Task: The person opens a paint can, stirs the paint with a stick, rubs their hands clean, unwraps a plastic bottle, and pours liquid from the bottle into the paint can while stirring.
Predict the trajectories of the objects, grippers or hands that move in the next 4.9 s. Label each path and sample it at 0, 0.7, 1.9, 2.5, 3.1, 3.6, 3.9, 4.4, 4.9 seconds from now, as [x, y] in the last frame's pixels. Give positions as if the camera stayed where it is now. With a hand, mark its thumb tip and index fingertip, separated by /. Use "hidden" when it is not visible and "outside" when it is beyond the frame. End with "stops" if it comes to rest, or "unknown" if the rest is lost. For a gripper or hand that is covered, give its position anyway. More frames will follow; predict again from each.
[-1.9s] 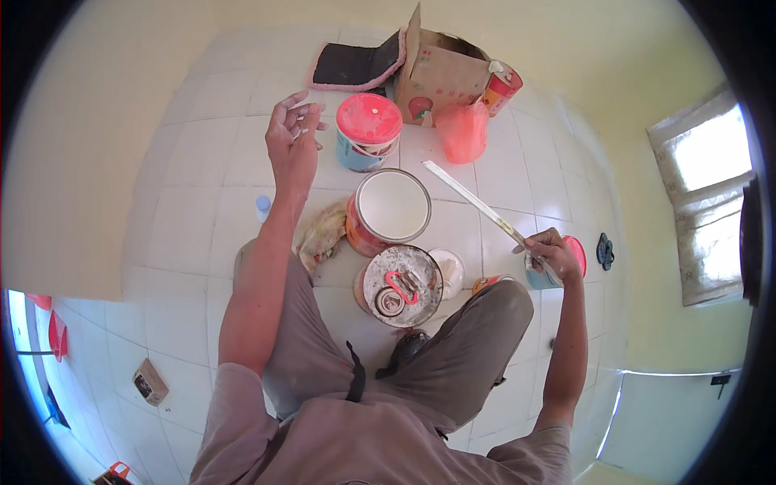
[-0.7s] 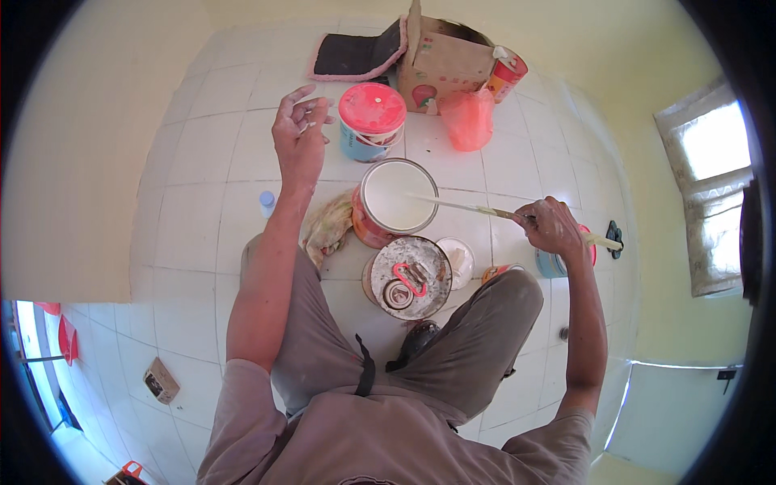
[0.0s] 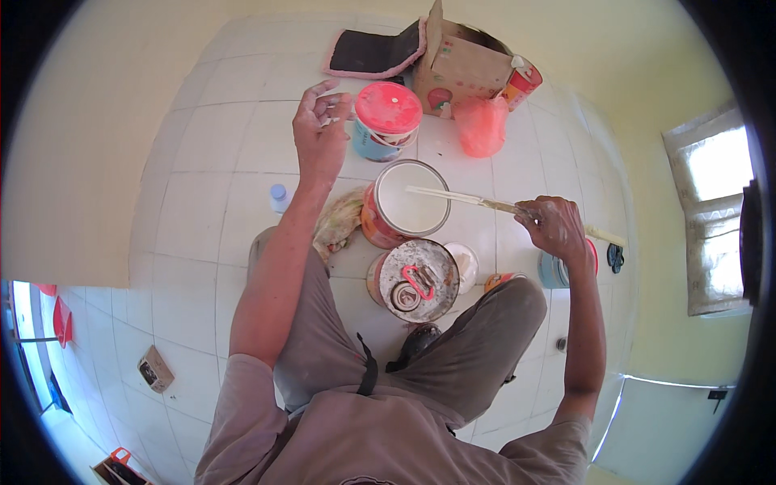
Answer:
paint-coated wooden stirring stick: [512, 210] [484, 216] [419, 124] [408, 119] [406, 126] [411, 123] stops
right hand: [521, 214]/[521, 207] [495, 217]/[500, 223] [434, 143]/[437, 142] [413, 133]/[418, 124] [413, 146]/[430, 127] [422, 149]/[428, 139] [419, 143]/[437, 120] [547, 208]/[551, 204] [475, 260]/[476, 256]

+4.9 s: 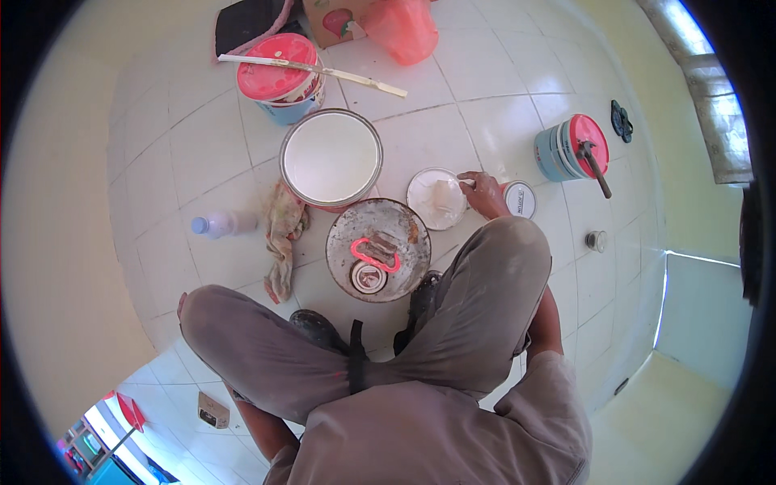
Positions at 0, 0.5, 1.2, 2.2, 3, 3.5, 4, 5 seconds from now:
small white plastic scoop: [441, 196] [441, 198] [466, 187] hidden [324, 136] [333, 170] stops
whitish plastic bottle: [226, 224] [226, 224] [226, 224] [226, 224] [226, 224] [175, 196] [228, 167] [229, 206]
blue bottle cap: [200, 226] [200, 226] [200, 226] [200, 226] [200, 226] [205, 162] [244, 136] [347, 187]
right hand: [459, 180]/[460, 174] [449, 188]/[456, 184] [477, 183]/[481, 180] [350, 146]/[346, 143] [328, 143]/[330, 118] [218, 140]/[261, 115] [216, 106]/[298, 117] [362, 200]/[346, 176]

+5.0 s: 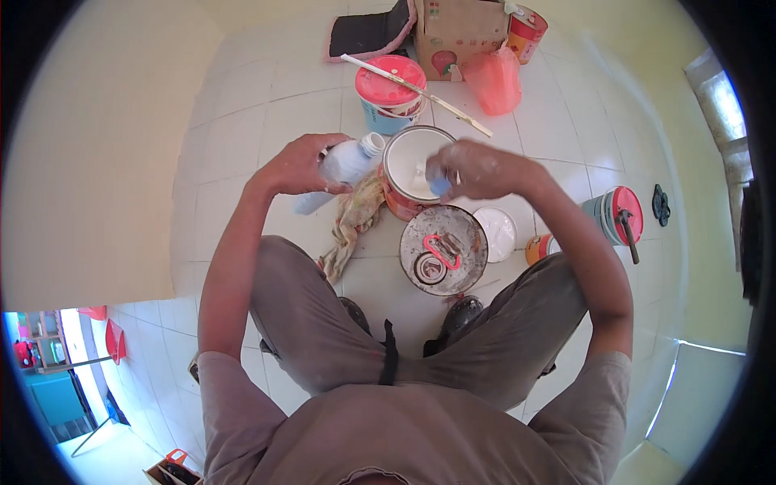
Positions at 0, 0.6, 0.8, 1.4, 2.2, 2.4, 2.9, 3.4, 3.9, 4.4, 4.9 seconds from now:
whitish plastic bottle: [336, 170] [330, 154] [325, 150] [328, 147] [326, 150] stops
blue bottle cap: [439, 186] [451, 234] stops
left hand: [345, 189]/[353, 145] [336, 173]/[352, 128] [335, 171]/[347, 125] stops
right hand: [446, 201]/[438, 179] [449, 208]/[446, 183] [444, 178]/[448, 157] [437, 167]/[439, 151] [422, 184]/[428, 166] [422, 184]/[426, 166] [424, 183]/[430, 166] [426, 181]/[430, 169] [434, 169]/[436, 159] [433, 164]/[431, 164] [422, 169]/[419, 165]

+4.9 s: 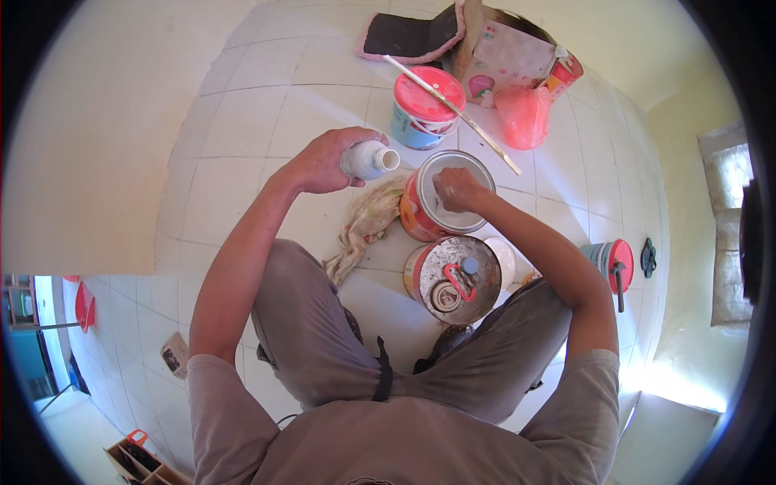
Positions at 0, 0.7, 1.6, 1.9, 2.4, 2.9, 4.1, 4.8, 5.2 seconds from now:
small white plastic scoop: [441, 198] [455, 191] [438, 198] [436, 202] [450, 193] [463, 181] [447, 189] [434, 175] [464, 165]
whitish plastic bottle: [360, 161] hidden hidden [358, 161] [359, 161] [374, 168] [370, 163] [366, 152] [383, 163]
right hand: [445, 191]/[441, 187] [459, 180]/[459, 179] [441, 199]/[441, 196] [440, 203]/[440, 198] [458, 193]/[458, 185] [477, 177]/[476, 167] [462, 187]/[463, 180] [447, 178]/[447, 172] [483, 164]/[483, 155]

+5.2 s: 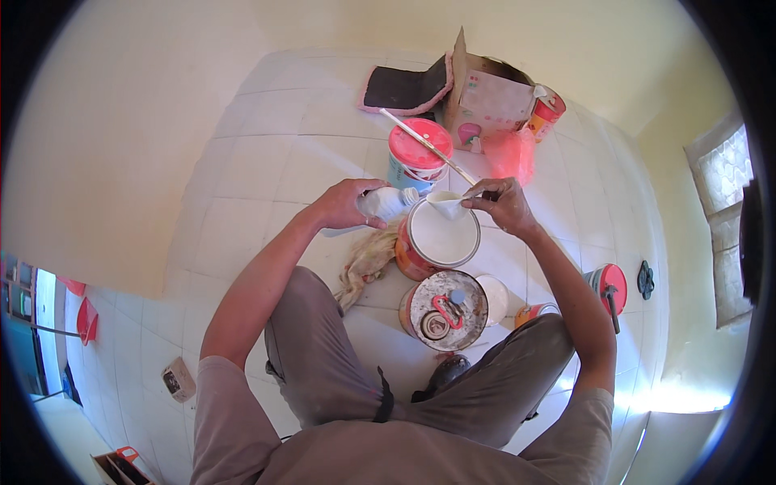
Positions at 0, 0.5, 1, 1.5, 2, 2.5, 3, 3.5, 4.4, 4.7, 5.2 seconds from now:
small white plastic scoop: [446, 205] [468, 208] [471, 207] [474, 204] [477, 195] [477, 189] [475, 186] [475, 184] [468, 180] [464, 179] [461, 179]
whitish plastic bottle: [376, 206] [400, 212] [405, 213] [406, 213] [410, 212] stops
left hand: [382, 226]/[389, 185] [402, 234]/[413, 194] [405, 237]/[416, 195] [410, 236]/[419, 193] [416, 234]/[422, 190] [417, 233]/[427, 186] stops
right hand: [464, 203]/[464, 195] [483, 201]/[483, 195] [483, 197]/[482, 191] [487, 190]/[481, 185] [486, 178]/[482, 176] [485, 171]/[482, 168] [485, 168]/[480, 164] [492, 163]/[482, 163] [483, 156]/[477, 152] [476, 155]/[473, 153] [476, 153]/[470, 157]

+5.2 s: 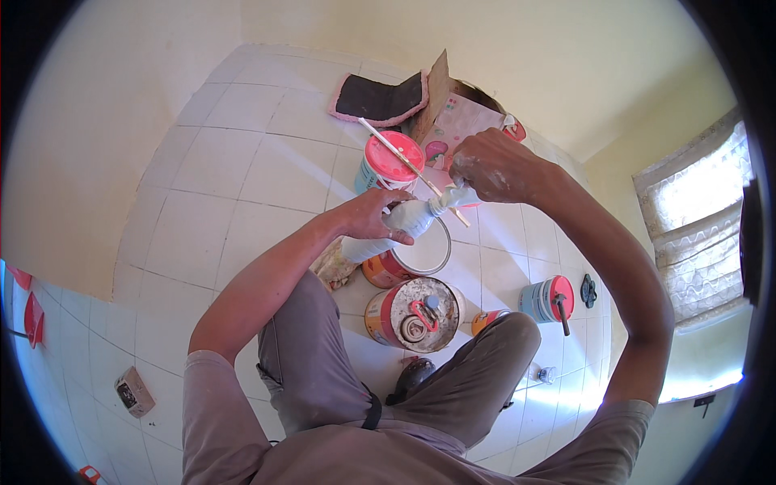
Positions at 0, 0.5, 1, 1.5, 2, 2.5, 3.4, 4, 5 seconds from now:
small white plastic scoop: [458, 195] [457, 196] [456, 197] [456, 197] [458, 204] [446, 225] hidden hidden hidden
whitish plastic bottle: [399, 223] [399, 223] [398, 223] [398, 223] [394, 223] [385, 223] [374, 209] [370, 206] [368, 210]
left hand: [408, 244]/[413, 197] [409, 244]/[412, 197] [408, 245]/[413, 198] [408, 244]/[413, 198] [403, 245]/[409, 200] [393, 243]/[401, 202] [384, 233]/[385, 188] [381, 229]/[379, 182] [379, 229]/[376, 184]
right hand: [473, 173]/[469, 177] [468, 173]/[464, 175] [469, 173]/[462, 176] [464, 176]/[464, 175] [475, 188]/[469, 188] [461, 219]/[456, 214] [406, 242]/[408, 243] [403, 249]/[401, 244] [400, 249]/[400, 247]

